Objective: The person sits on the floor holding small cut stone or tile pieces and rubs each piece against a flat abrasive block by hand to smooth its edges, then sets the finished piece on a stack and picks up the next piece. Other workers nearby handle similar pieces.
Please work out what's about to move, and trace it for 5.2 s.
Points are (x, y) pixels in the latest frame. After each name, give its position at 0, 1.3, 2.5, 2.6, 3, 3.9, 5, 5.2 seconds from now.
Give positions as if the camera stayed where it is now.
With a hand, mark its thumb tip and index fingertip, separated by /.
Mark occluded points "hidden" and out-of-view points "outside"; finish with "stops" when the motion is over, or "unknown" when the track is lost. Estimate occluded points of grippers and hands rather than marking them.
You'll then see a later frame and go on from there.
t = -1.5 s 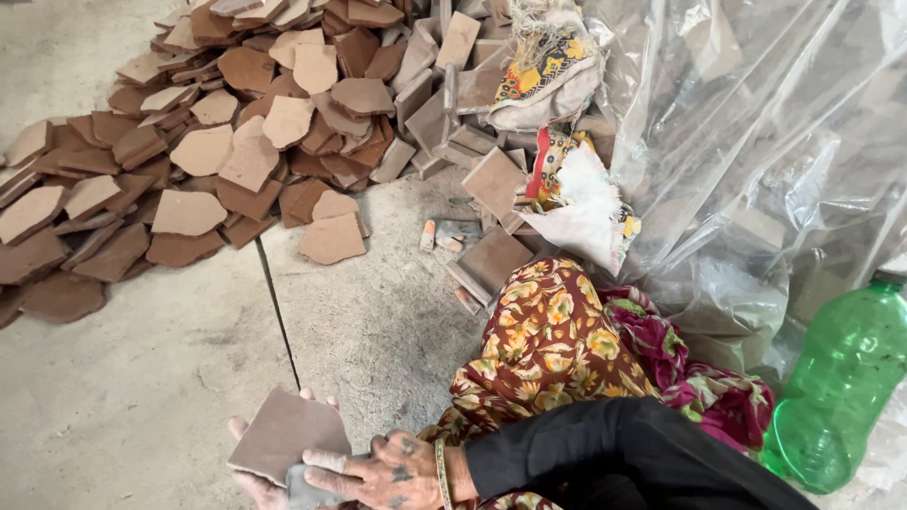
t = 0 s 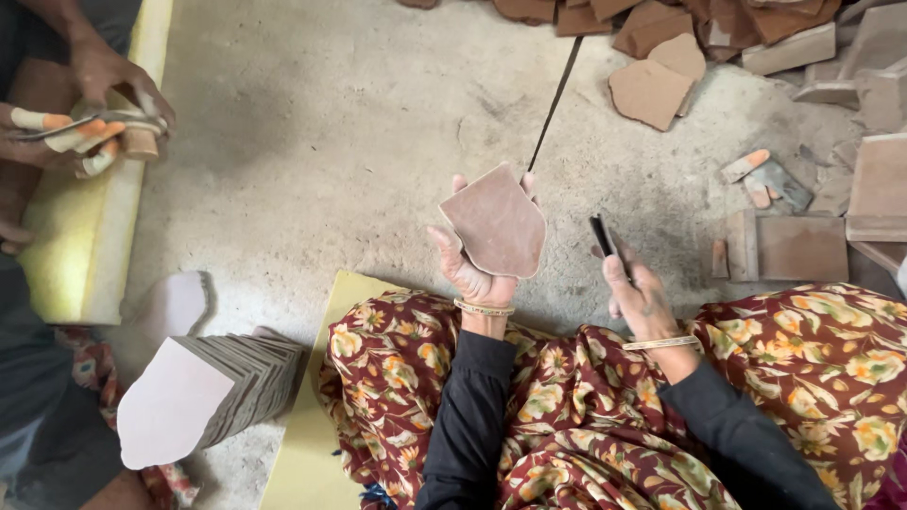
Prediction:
pinkish-brown shaped stone tile: (496, 224) (525, 225) (533, 229) stops
flat gray abrasive block: (607, 244) (580, 249) (548, 253) (548, 253) (545, 232) (532, 214) (539, 225) (541, 197)
left hand: (433, 234)/(461, 181) (515, 245)/(497, 254) (512, 271)/(486, 246) (511, 265)/(486, 253) (520, 265)/(503, 262) (514, 277)/(500, 272) (525, 276)/(505, 266) (529, 277)/(509, 267)
right hand: (603, 260)/(600, 230) (575, 256)/(584, 231) (577, 274)/(553, 251) (567, 278)/(548, 249) (563, 258)/(533, 223) (550, 251)/(511, 218) (560, 251)/(532, 221) (554, 234)/(534, 203)

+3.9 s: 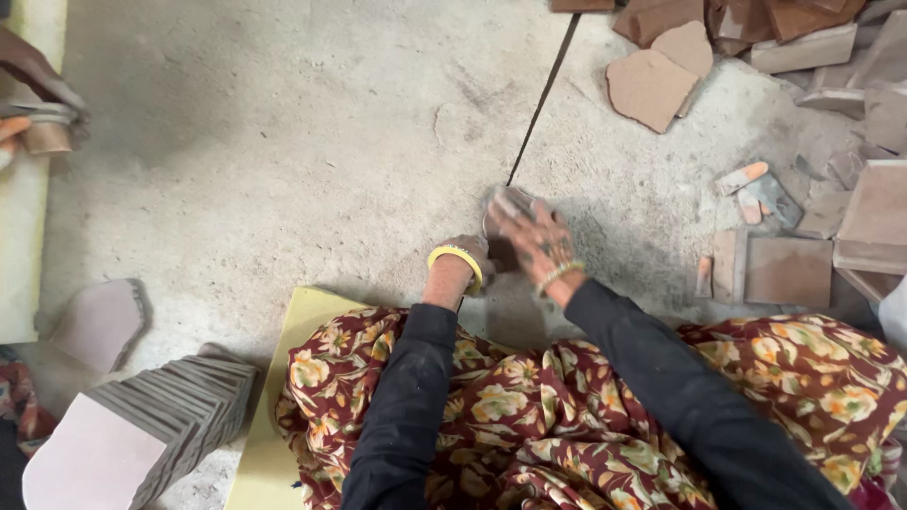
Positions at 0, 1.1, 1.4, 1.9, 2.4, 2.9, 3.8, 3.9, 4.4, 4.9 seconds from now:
pinkish-brown shaped stone tile: (512, 224) (515, 227) (512, 226) (514, 229) (514, 227) (518, 248) (518, 248) (518, 248) (518, 248) (522, 232)
flat gray abrasive block: (512, 210) (518, 221) (523, 196) (533, 239) (531, 207) (518, 232) (522, 237) (518, 212) (508, 256) (522, 249)
left hand: (489, 271)/(475, 264) (501, 271)/(481, 258) (505, 272)/(484, 260) (503, 277)/(485, 258) (506, 276)/(493, 257) (250, 167)/(243, 161) (303, 148)/(303, 147) (345, 151)/(343, 145) (455, 235)/(446, 187) (494, 259)/(522, 205)
right hand: (529, 249)/(489, 213) (539, 249)/(511, 216) (535, 236)/(515, 203) (570, 213)/(527, 209) (523, 245)/(517, 207) (527, 262)/(495, 226) (538, 275)/(501, 239) (532, 267)/(501, 226) (517, 297)/(500, 260) (544, 283)/(523, 266)

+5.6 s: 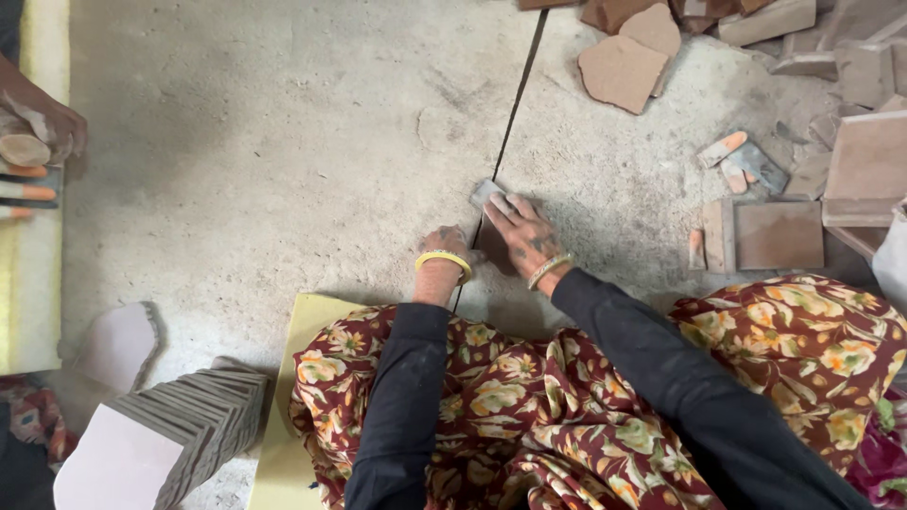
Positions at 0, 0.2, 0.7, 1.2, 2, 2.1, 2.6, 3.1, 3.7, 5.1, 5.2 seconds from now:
flat gray abrasive block: (492, 198) (489, 236) (497, 195) (509, 224) (534, 196) (534, 194) (509, 210) (505, 192) (468, 232) (489, 193) (494, 198)
left hand: (485, 258)/(458, 240) (485, 259)/(463, 245) (483, 257)/(460, 241) (489, 250)/(465, 231) (492, 263)/(473, 246) (477, 251)/(469, 242) (470, 256)/(444, 235) (471, 254)/(448, 236) (464, 256)/(442, 240) (349, 198)/(325, 188) (360, 207)/(336, 193)
right hand: (520, 245)/(494, 213) (521, 262)/(490, 234) (527, 245)/(502, 211) (511, 258)/(509, 212) (512, 249)/(535, 212) (512, 231)/(532, 202) (492, 244)/(505, 205) (502, 247)/(499, 214) (489, 264)/(466, 230) (488, 244)/(496, 195) (493, 263)/(504, 211)

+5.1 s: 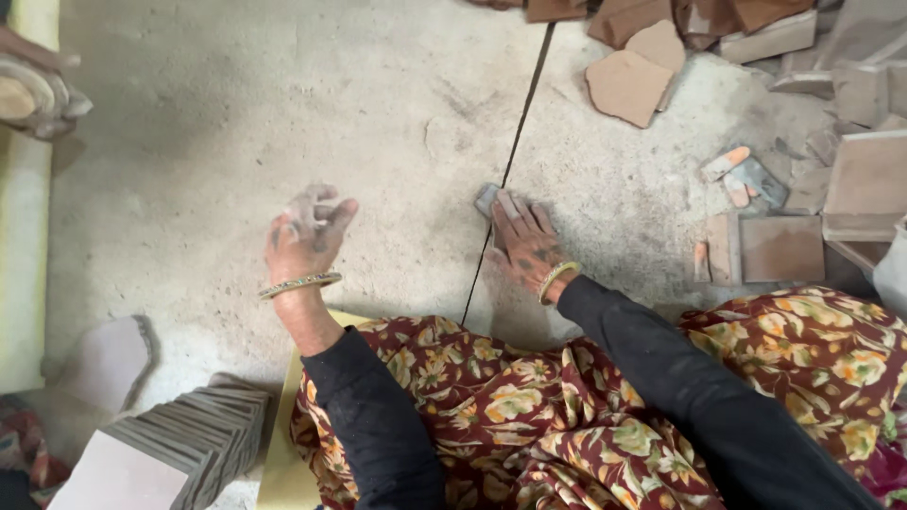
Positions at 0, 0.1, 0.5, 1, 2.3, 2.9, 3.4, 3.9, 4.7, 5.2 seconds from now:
pinkish-brown shaped stone tile: (517, 238) (517, 238) (517, 238) (517, 238) (538, 235) (532, 242) (497, 288) (499, 267) (506, 275) (517, 282)
flat gray abrasive block: (492, 203) (497, 208) (498, 208) (516, 245) (524, 226) (495, 245) (473, 242) (482, 235) (472, 219) (508, 194)
left hand: (353, 207)/(328, 196) (364, 216)/(339, 202) (385, 218)/(356, 199) (393, 213)/(362, 192) (488, 198)/(482, 202) (443, 204)/(502, 195) (426, 246)/(482, 228) (423, 227)/(483, 196) (411, 237)/(469, 187) (436, 222)/(502, 203)
right hand: (490, 255)/(499, 205) (496, 273)/(506, 222) (504, 239)/(510, 206) (555, 275)/(527, 242) (529, 247)/(525, 217) (503, 281)/(510, 240) (475, 307)/(471, 244) (490, 271)/(485, 237) (464, 313)/(466, 232) (497, 240)/(523, 182)

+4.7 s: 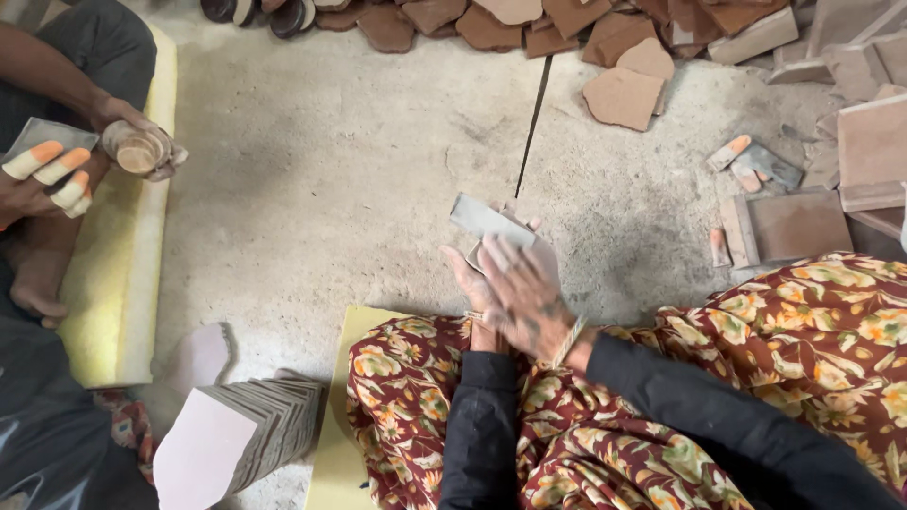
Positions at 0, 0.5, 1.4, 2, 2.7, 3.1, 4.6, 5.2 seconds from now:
pinkish-brown shaped stone tile: (513, 258) (529, 269) (508, 256) (514, 248) (509, 252) (512, 255) (516, 248) (528, 250)
flat gray abrasive block: (489, 224) (522, 201) (528, 259) (506, 265) (490, 255) (495, 251) (537, 213) (533, 274)
left hand: (440, 247)/(491, 203) (463, 234)/(523, 215) (454, 233)/(504, 215) (446, 237)/(512, 208) (443, 247)/(504, 216) (440, 246)/(511, 217) (455, 241)/(514, 209) (451, 243)/(529, 199)
right hand: (487, 305)/(487, 238) (516, 243)/(535, 190) (546, 276)/(533, 264) (531, 308)/(515, 272) (504, 317)/(502, 255) (505, 317)/(503, 252) (527, 275)/(546, 219) (567, 270)/(565, 262)

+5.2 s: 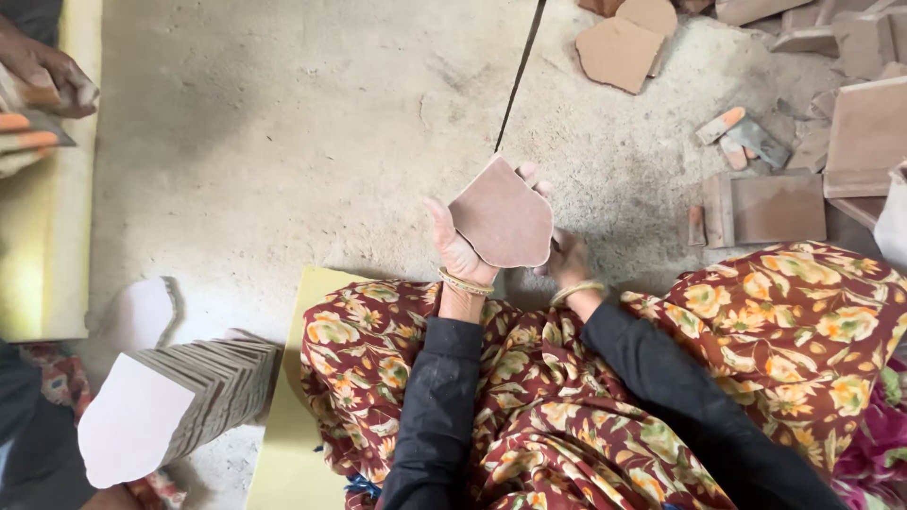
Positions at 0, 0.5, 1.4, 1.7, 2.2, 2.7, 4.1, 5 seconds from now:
pinkish-brown shaped stone tile: (502, 215) (510, 206) (497, 239) (503, 222) (500, 228) (534, 213) (543, 209) (527, 219)
flat gray abrasive block: (506, 238) (501, 276) (510, 222) (520, 205) (509, 211) (575, 183) (551, 181) (543, 187)
left hand: (419, 203)/(507, 159) (523, 218)/(517, 182) (511, 235)/(511, 228) (522, 231)/(517, 228) (523, 223)/(519, 215) (537, 222)/(534, 204) (557, 219)/(554, 203) (538, 250)/(528, 200)
right hand: (541, 236)/(539, 227) (496, 277)/(497, 250) (537, 239)/(524, 225) (547, 226)/(531, 210) (541, 223)/(530, 210) (590, 199)/(583, 183) (584, 198)/(561, 163) (561, 209)/(553, 182)

